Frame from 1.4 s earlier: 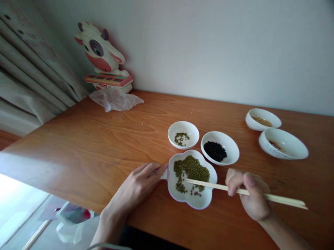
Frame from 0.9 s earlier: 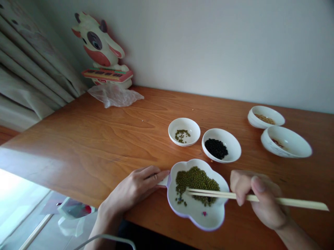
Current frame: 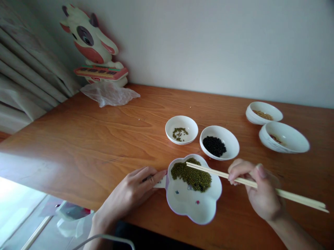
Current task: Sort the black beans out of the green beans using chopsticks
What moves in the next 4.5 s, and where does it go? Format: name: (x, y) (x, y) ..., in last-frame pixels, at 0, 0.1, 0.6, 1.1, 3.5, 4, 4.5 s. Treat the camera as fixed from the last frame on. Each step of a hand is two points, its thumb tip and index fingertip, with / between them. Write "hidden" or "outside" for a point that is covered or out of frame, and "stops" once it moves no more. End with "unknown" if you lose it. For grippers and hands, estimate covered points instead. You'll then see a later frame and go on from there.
pair of wooden chopsticks: (255, 185) (257, 183) (250, 182) (244, 186) (251, 158) (235, 192) (244, 178)
left hand: (155, 185)/(167, 174) (157, 184)/(166, 172) (158, 183)/(163, 172) (156, 182)/(161, 179) stops
right hand: (262, 168)/(233, 183) (269, 167)/(233, 181) (273, 173)/(233, 183) (272, 175)/(232, 189) (227, 160)/(224, 181) (205, 196)/(215, 208) (249, 162)/(228, 179)

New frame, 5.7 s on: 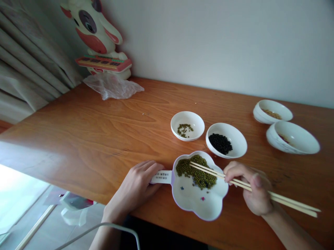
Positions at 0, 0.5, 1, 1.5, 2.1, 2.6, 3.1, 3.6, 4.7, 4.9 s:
pair of wooden chopsticks: (253, 188) (251, 186) (250, 186) (250, 193) (256, 196) (256, 190) (255, 196) (260, 197) (259, 193) (262, 193)
right hand: (257, 178)/(228, 184) (265, 177)/(229, 184) (253, 174)/(226, 185) (253, 185)/(225, 186) (253, 186)/(229, 190) (266, 180)/(232, 188) (250, 186)/(228, 190) (268, 195)/(233, 193) (257, 180)/(231, 188) (262, 182)/(233, 188)

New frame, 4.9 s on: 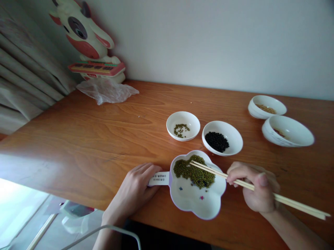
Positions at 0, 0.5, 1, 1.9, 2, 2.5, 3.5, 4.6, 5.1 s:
pair of wooden chopsticks: (258, 189) (270, 165) (265, 118) (245, 148) (247, 148) (241, 148) (239, 151) (240, 148) (238, 146)
left hand: (158, 179)/(161, 177) (159, 179)/(162, 178) (159, 180)/(161, 178) (169, 191)/(163, 183) (168, 189)/(163, 185) (166, 185)/(159, 183) stops
right hand: (258, 177)/(230, 185) (318, 148)/(253, 166) (266, 85)/(227, 122) (217, 142)/(224, 163) (220, 141)/(223, 164) (215, 140)/(219, 162) (212, 148)/(215, 162) (215, 141)/(220, 162) (212, 138)/(216, 159)

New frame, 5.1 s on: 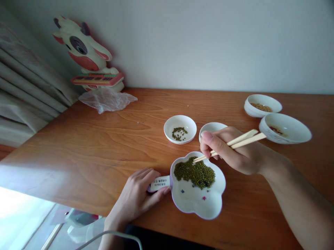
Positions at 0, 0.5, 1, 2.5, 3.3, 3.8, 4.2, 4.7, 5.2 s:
pair of wooden chopsticks: (229, 147) (234, 148) (233, 149) (236, 150) (233, 133) (230, 127) (225, 132) (216, 141) (224, 140)
flower-shaped dish with handle, holding green beans: (198, 185) (197, 185) (197, 185) (198, 185) (198, 185) (198, 185) (198, 186) (200, 189) (201, 192)
small white bowl with a few green beans: (180, 129) (180, 129) (180, 129) (180, 129) (180, 129) (182, 133) (181, 139) (171, 145) (180, 143)
right hand: (203, 141)/(210, 160) (206, 145)/(217, 161) (204, 150)/(214, 163) (208, 140)/(217, 163) (213, 121)/(207, 140) (214, 115)/(210, 140) (210, 118)/(205, 146) (199, 133)/(198, 153) (201, 128)/(202, 152)

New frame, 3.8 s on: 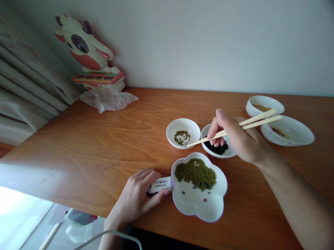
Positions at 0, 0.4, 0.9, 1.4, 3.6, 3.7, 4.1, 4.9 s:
pair of wooden chopsticks: (234, 128) (229, 134) (219, 143) (227, 142) (230, 154) (230, 153) (236, 159) (235, 161)
flower-shaped dish with handle, holding green beans: (199, 187) (199, 188) (201, 191) (202, 194) (201, 189) stops
small white bowl with a few green beans: (183, 133) (183, 140) (172, 146) (181, 144) stops
left hand: (167, 189)/(160, 188) (167, 189)/(162, 186) (168, 191)/(160, 188) (168, 192)/(158, 191) (159, 180)/(155, 191) stops
right hand: (217, 116)/(212, 141) (213, 119)/(207, 147) (202, 134)/(200, 155) (204, 129)/(204, 154) (209, 152)/(223, 175) (206, 151)/(221, 171) (205, 157)/(220, 171) (205, 162)/(217, 172)

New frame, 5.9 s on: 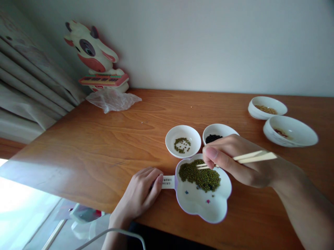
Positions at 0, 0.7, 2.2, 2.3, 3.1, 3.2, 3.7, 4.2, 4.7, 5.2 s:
pair of wooden chopsticks: (236, 160) (235, 162) (227, 166) (226, 166) (225, 167) (224, 167) (224, 168) (227, 172) (243, 166) (232, 170)
right hand: (205, 158)/(220, 170) (205, 158)/(218, 171) (206, 158)/(209, 175) (204, 158)/(208, 175) (199, 158)/(207, 174) (200, 158)/(207, 175) (197, 160)/(208, 177) (207, 167)/(208, 183) (213, 158)/(217, 178) (203, 164)/(214, 183)

